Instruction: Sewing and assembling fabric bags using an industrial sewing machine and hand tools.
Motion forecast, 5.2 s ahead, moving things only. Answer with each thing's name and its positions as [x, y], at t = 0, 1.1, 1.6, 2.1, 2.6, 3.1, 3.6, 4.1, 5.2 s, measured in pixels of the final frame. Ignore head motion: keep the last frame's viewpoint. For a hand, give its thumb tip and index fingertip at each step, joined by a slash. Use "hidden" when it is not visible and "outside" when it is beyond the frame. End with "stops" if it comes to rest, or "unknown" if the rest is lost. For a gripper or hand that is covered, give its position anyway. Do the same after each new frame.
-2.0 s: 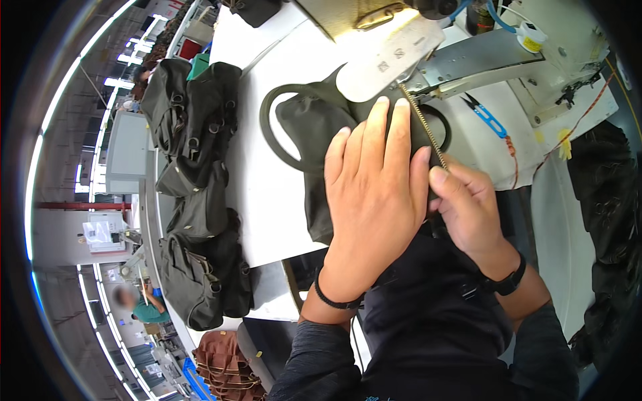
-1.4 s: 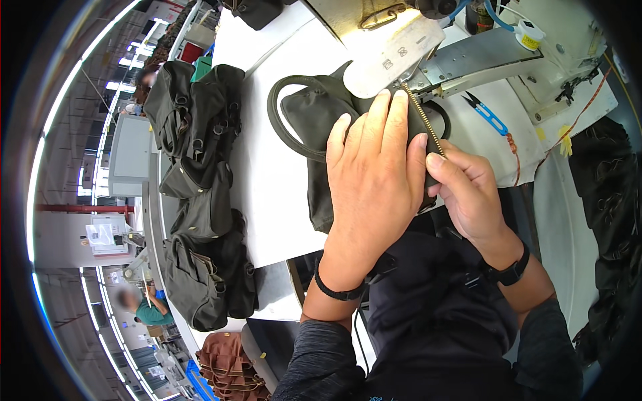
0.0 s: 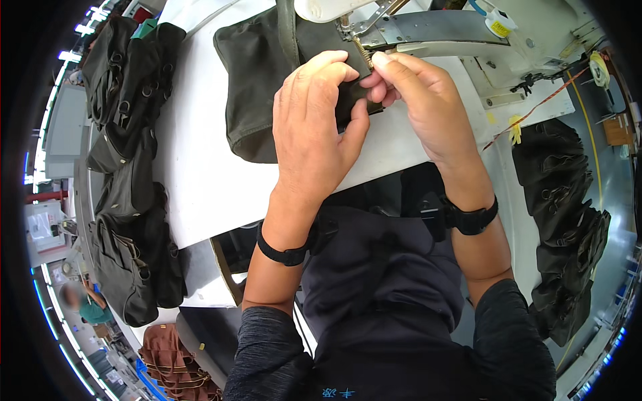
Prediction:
olive green zippered bag: [276, 85] [263, 64] [264, 68] [258, 63] [252, 65] [248, 73] [245, 70] [274, 84] [320, 159]
hinged metal seam guide: [379, 15] [379, 15] [388, 14] [389, 12] [387, 10] [382, 10] [382, 7] [391, 8] [393, 10]
left hand: [354, 104]/[351, 72] [337, 61]/[343, 52] [333, 59]/[336, 52] [333, 52]/[337, 44] [331, 53]/[335, 45] [329, 50]/[334, 43] [333, 68]/[321, 42] [279, 153]/[255, 120] [319, 61]/[325, 62]
right hand: [380, 59]/[367, 80] [367, 48]/[353, 66] [370, 27]/[362, 44] [369, 27]/[364, 47] [364, 26]/[357, 42] [364, 24]/[352, 33] [362, 27]/[351, 42] [370, 23]/[363, 35] [365, 26]/[367, 39]

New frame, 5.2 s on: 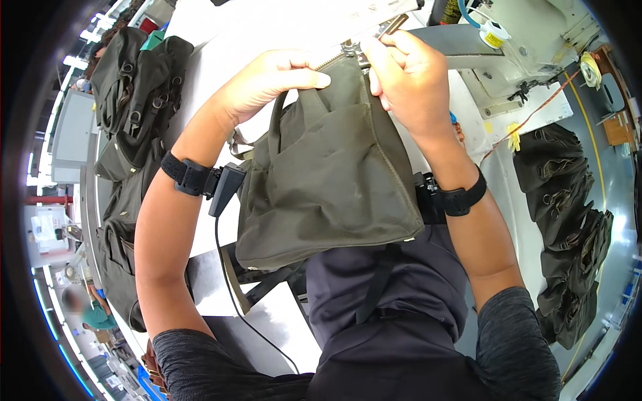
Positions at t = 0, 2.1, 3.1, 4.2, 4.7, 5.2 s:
olive green zippered bag: [326, 170] [310, 169] [240, 129] [241, 152] [253, 168] [249, 186]
blue thread snips: [453, 119] [453, 119] [433, 97] [313, 100] [320, 113] [405, 120]
left hand: [324, 77]/[330, 78] [311, 211]/[373, 251] [250, 197]/[237, 176] [237, 130]/[241, 143] [247, 153]/[251, 161] [231, 200]/[224, 219]

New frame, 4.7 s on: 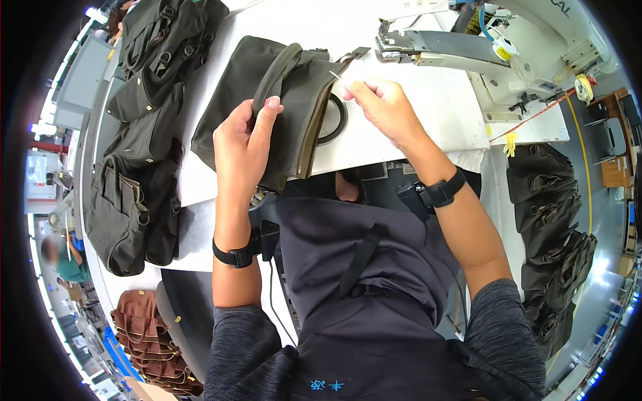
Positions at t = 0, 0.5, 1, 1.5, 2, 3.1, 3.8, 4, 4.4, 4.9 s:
olive green zippered bag: [276, 115] [268, 129] [260, 122] [265, 155] [266, 165] [286, 163] [272, 146] [262, 126] [225, 96] [225, 96]
blue thread snips: [344, 82] [414, 106] [414, 111] [365, 129] [314, 146] [344, 144] [343, 159] [368, 159] [446, 93] [431, 94]
metal bobbin cover cap: [384, 43] [384, 43] [384, 43] [384, 43] [384, 43] [384, 43] [384, 43] [384, 43] [384, 43] [368, 60]
left hand: [273, 101]/[271, 113] [249, 140]/[235, 159] [293, 143]/[296, 110] [261, 132]/[262, 122] [267, 136]/[272, 127] [290, 163]/[286, 154] [302, 177]/[303, 170] [270, 158]/[273, 135] [340, 136]/[321, 94] [394, 74]/[393, 44]
right hand: [348, 85]/[345, 100] [397, 107]/[398, 110] [394, 104]/[398, 110] [361, 130]/[356, 135] [296, 144]/[299, 153] [318, 142]/[326, 161] [326, 168]/[327, 172] [352, 166]/[357, 162] [439, 105]/[446, 81] [426, 110]/[433, 94]

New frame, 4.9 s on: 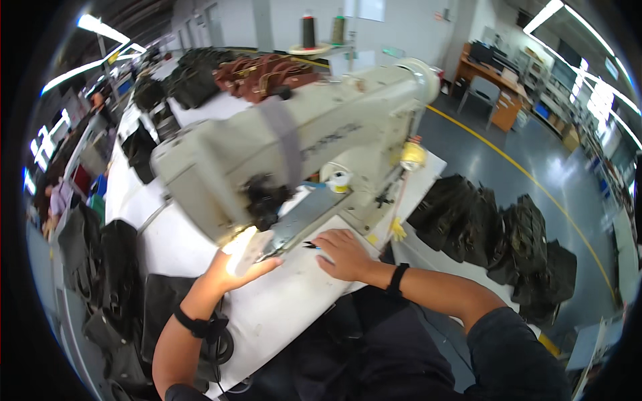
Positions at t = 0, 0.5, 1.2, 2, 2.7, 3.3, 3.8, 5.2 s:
blue thread snips: [316, 247] [322, 248] [319, 245] [313, 246] [319, 245] [317, 245] [320, 233] [332, 238]
metal bobbin cover cap: [263, 253] [261, 274] [260, 292] stops
small metal bobbin case: hidden hidden hidden hidden [248, 263] [248, 264] [241, 266] [342, 292]
left hand: [279, 263]/[267, 234] [269, 285]/[253, 275] [268, 302]/[256, 274] [252, 263]/[243, 253] [259, 263]/[252, 254] [254, 264]/[244, 254] [252, 259]/[249, 258] [339, 297]/[341, 282]
right hand: [321, 259]/[318, 244] [327, 260]/[322, 243] [321, 251]/[317, 237] [319, 254]/[315, 240] [324, 252]/[319, 239] [324, 250]/[319, 238] [318, 234]/[316, 224] [353, 292]/[338, 293]

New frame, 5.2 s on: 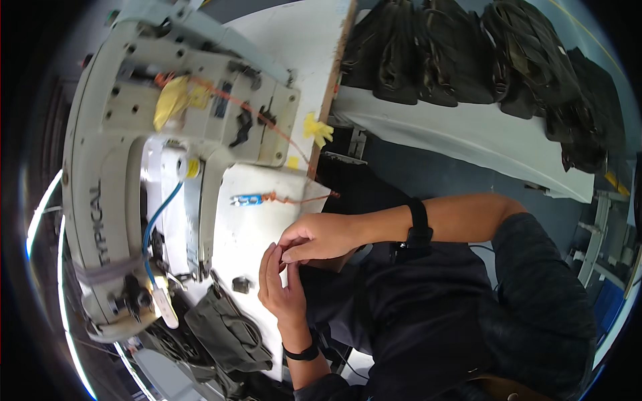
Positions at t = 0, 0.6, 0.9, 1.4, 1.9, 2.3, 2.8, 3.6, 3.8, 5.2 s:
small metal bobbin case: [283, 257] [262, 252] [268, 256] [275, 260] [273, 259] [274, 256] [270, 258] [271, 257] [269, 258] hidden
left hand: [288, 258]/[276, 247] [267, 252]/[258, 248] [273, 254]/[263, 251] [281, 258]/[269, 256] [279, 259]/[266, 255] [281, 253]/[269, 251] [276, 257]/[264, 255] [277, 255]/[265, 253] [276, 255]/[264, 253] [290, 59]/[288, 54]
right hand: [285, 259]/[281, 259] [296, 54]/[290, 63] [240, 20]/[235, 28] [222, 75]/[240, 77] [249, 67]/[249, 62] [247, 50]/[234, 44] [226, 67]/[236, 65] [254, 54]/[248, 55] [242, 62]/[240, 59] [242, 73]/[241, 74]

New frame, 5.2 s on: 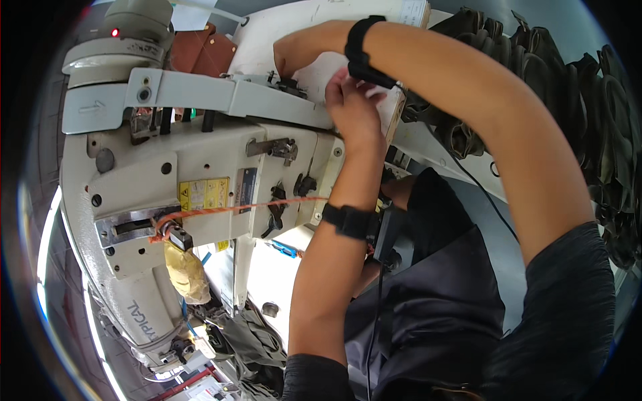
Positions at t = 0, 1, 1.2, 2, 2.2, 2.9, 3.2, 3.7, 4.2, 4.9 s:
left hand: [347, 79]/[345, 68] [329, 66]/[347, 58] [329, 69]/[344, 61] [337, 57]/[352, 62] [354, 58]/[361, 55] [336, 63]/[349, 62] [349, 59]/[359, 56] [363, 55]/[374, 56] [390, 21]/[396, 22] [361, 48]/[363, 49]
right hand: [286, 79]/[284, 78] [273, 79]/[286, 67] [251, 65]/[259, 58] [283, 70]/[286, 67] [268, 67]/[276, 63] [256, 71]/[263, 63] [292, 66]/[302, 62] [298, 82]/[320, 65] [497, 182]/[505, 178] [304, 250]/[287, 242]

